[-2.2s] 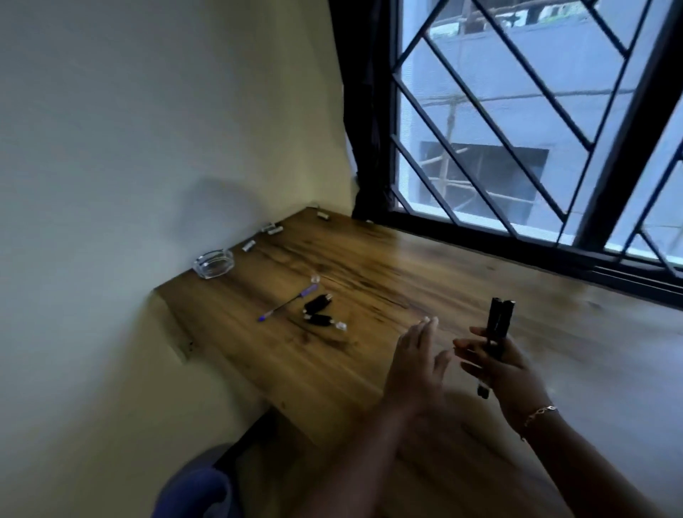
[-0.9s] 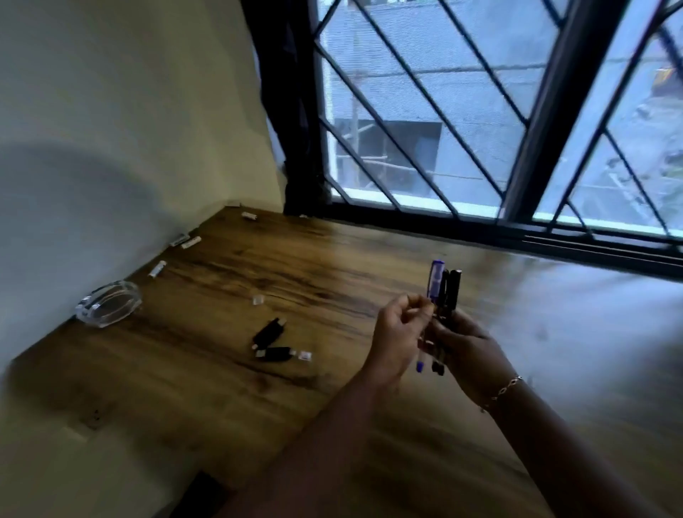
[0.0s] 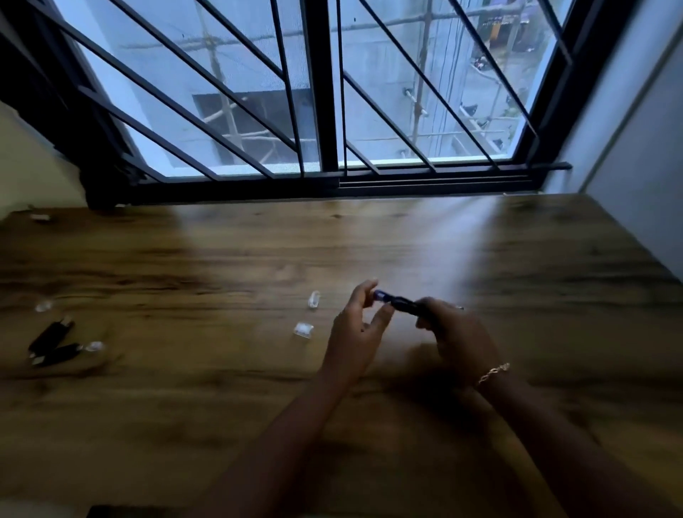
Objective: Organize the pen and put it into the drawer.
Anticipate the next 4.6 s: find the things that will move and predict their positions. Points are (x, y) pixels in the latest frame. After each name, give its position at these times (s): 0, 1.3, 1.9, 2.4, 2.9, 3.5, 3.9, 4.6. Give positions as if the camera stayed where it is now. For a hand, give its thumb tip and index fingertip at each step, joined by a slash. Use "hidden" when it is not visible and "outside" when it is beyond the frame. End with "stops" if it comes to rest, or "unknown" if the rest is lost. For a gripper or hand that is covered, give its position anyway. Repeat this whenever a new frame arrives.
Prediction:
blue ballpoint pen: (403, 303) (431, 354) stops
pair of black pens: (418, 310) (433, 381) stops
wooden desk drawer: hidden outside (480, 500) (476, 492) outside outside outside outside
left hand: (390, 305)/(379, 279) outside/(354, 456) outside/(371, 517) (325, 505)/(355, 470) outside/(354, 516) outside outside outside
right hand: (430, 318)/(413, 310) outside/(437, 476) outside outside/(460, 499) outside outside outside outside

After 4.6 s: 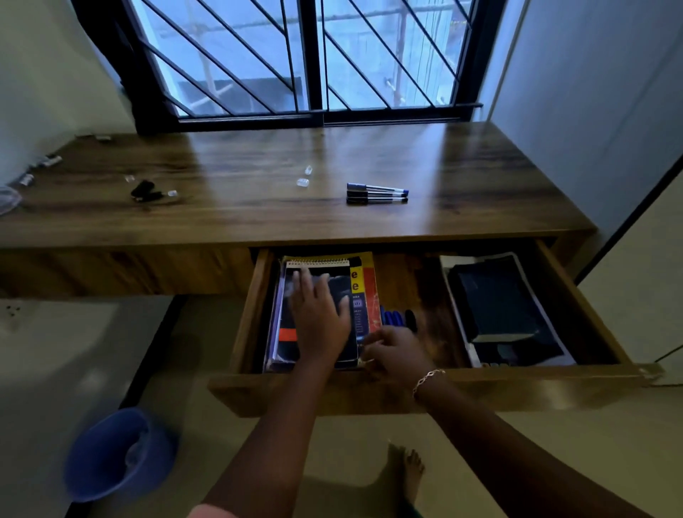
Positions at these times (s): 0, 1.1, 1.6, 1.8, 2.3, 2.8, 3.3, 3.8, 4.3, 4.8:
blue ballpoint pen: (377, 189) (369, 185) (380, 192) (396, 225) (424, 300) (432, 329) hidden hidden hidden hidden
pair of black pens: (377, 198) (372, 187) (385, 182) (408, 209) (428, 277) (435, 301) (434, 312) (432, 324) stops
left hand: (341, 293)/(322, 272) (375, 224)/(343, 201) (367, 205)/(347, 196) (378, 197)/(381, 204) (397, 262)/(396, 259) (413, 283)/(420, 269) (416, 311)/(435, 294) (407, 309)/(424, 290) (399, 311)/(405, 293) (418, 350)/(404, 332)
right hand: (366, 347)/(360, 345) (379, 191)/(376, 178) (390, 202)/(382, 199) (399, 235)/(389, 231) (420, 294)/(410, 287) (437, 326)/(433, 324) (440, 305)/(437, 303) (434, 321)/(424, 310) (420, 336)/(421, 327) (421, 366)/(418, 344)

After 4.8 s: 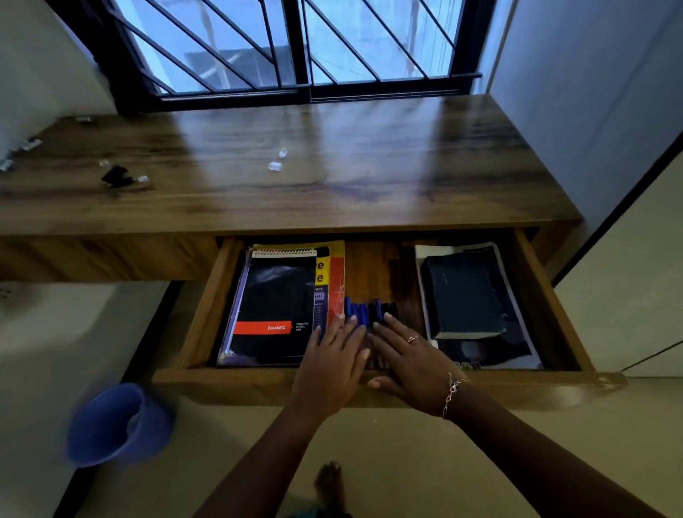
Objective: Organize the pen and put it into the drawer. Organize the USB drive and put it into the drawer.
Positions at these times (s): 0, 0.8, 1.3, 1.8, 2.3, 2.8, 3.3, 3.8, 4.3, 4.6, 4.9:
wooden desk drawer: (384, 320) (383, 296) (376, 277) (386, 267) (396, 269) (396, 269) (396, 269) hidden hidden hidden hidden
wide clear USB cap: (283, 153) (283, 153) (283, 153) (283, 153) (283, 153) (283, 153) (283, 153) (275, 151) (268, 150) (263, 149) (232, 144)
left hand: (365, 349)/(359, 328) (374, 316)/(359, 275) (370, 263)/(357, 227) (367, 246)/(355, 214) (380, 235)/(368, 211) (322, 207)/(323, 190) (265, 181)/(254, 175) (225, 162)/(219, 162) (193, 147)/(187, 155) (139, 161)/(125, 149) (118, 169)/(107, 162)
right hand: (364, 368)/(373, 341) (364, 328)/(375, 280) (362, 268)/(377, 213) (367, 256)/(377, 215) (366, 248)/(380, 215) (344, 202)/(363, 212) (283, 176)/(303, 159) (286, 177)/(280, 163) (291, 176)/(281, 164) (266, 157)/(258, 153) (234, 153)/(223, 144)

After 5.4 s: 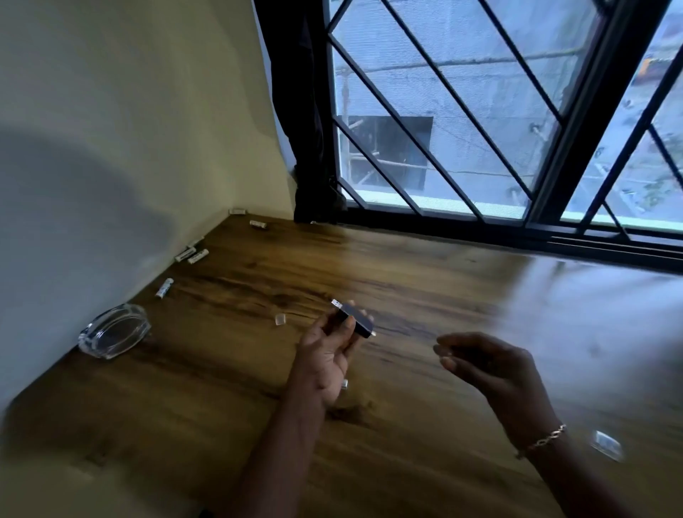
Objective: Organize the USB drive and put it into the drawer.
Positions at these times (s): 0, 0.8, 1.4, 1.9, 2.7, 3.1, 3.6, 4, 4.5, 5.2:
large black USB drive: (353, 318) (420, 320) (430, 322) (435, 314) (445, 324) (453, 354) (478, 387) (475, 394) (457, 399) (418, 383)
wide clear USB cap: (442, 351) (460, 331) (469, 332) (473, 325) (475, 334) hidden hidden hidden hidden hidden
wide clear USB cap: (607, 445) (607, 445) (607, 445) (607, 445) (607, 445) (607, 445) (599, 441) (542, 388) (489, 393) (444, 387)
left hand: (360, 318)/(359, 306) (427, 333)/(427, 305) (437, 337)/(436, 304) (446, 328)/(439, 298) (458, 340)/(444, 314) (465, 363)/(459, 339) (500, 400)/(486, 369) (496, 411)/(487, 373) (472, 413)/(477, 377) (432, 391)/(427, 361)
right hand: (439, 368)/(439, 347) (446, 348)/(470, 320) (449, 351)/(478, 328) (462, 341)/(469, 311) (458, 349)/(465, 317) (599, 434)/(588, 413) (601, 441)/(585, 429) (531, 391)/(529, 376) (483, 409)/(477, 381) (439, 388)/(435, 374)

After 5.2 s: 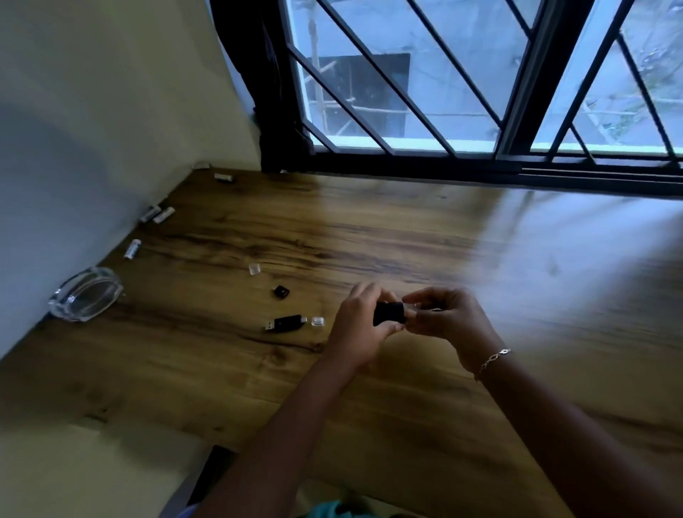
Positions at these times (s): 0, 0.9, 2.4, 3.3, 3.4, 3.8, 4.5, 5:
large black USB drive: (386, 313) (369, 330) stops
slim black USB drive: (286, 324) (267, 326) (245, 297) (274, 316) (273, 316) (273, 318) (262, 304) (232, 298)
wide clear USB cap: (410, 313) (404, 330) stops
small clear USB cap: (318, 321) hidden (300, 301) (281, 293) (282, 294) (278, 295) (265, 283) (225, 282)
left hand: (399, 319)/(395, 292) (321, 303)/(324, 295) (245, 289)/(255, 283) (274, 303)/(298, 309) (274, 304)/(299, 310) (276, 308)/(298, 313) (264, 294)/(274, 291) (228, 287)/(234, 276)
right hand: (405, 315)/(402, 303) (380, 308)/(378, 295) (306, 308)/(295, 298) (295, 298)/(278, 289) (295, 298)/(277, 291) (287, 294)/(285, 288) (274, 266)/(262, 259) (262, 274)/(252, 274)

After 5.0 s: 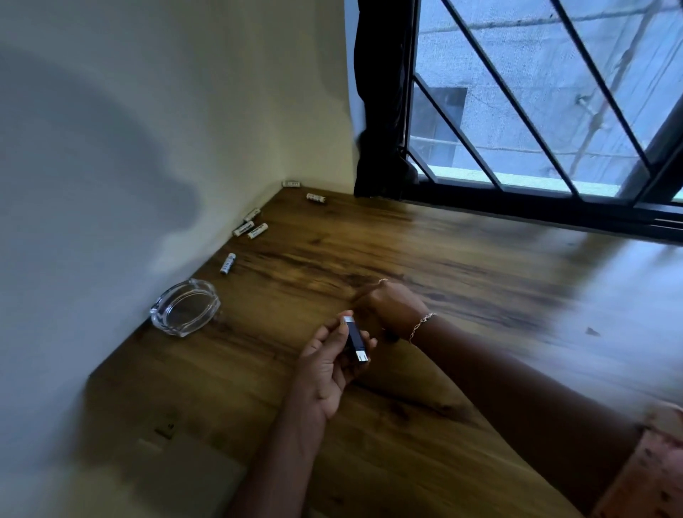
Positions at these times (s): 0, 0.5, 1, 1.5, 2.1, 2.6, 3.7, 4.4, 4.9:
slim black USB drive: (355, 339) (360, 325) (390, 329) (408, 339) (474, 343) (492, 352) (501, 374) (501, 374) hidden
small clear USB cap: (349, 319) (338, 322) (365, 326) (383, 337) (451, 343) (472, 350) (481, 359) (481, 359) hidden
small clear USB cap: (382, 308) (399, 311) (425, 329) (432, 343) (482, 348) (515, 352) (520, 389) (520, 389) hidden
tiny black USB adapter: (394, 335) (394, 335) hidden hidden (397, 335) hidden (389, 372) hidden hidden
clear glass ashtray: (185, 307) (185, 307) (185, 307) (185, 307) (185, 307) (185, 307) (185, 307) (183, 308) (221, 315)
left hand: (349, 324)/(355, 312) (356, 326)/(349, 311) (380, 330)/(376, 314) (400, 338)/(399, 324) (393, 344)/(389, 328) (387, 340)/(400, 325) (376, 422)/(350, 368) (226, 337)/(169, 312) (235, 336)/(217, 330)
right hand: (366, 308)/(354, 307) (408, 313)/(404, 303) (427, 339)/(424, 328) (427, 351)/(425, 335) (482, 346)/(475, 332) (496, 353)/(489, 334) (444, 467)/(450, 398) (328, 347)/(331, 302) (256, 264)/(235, 247)

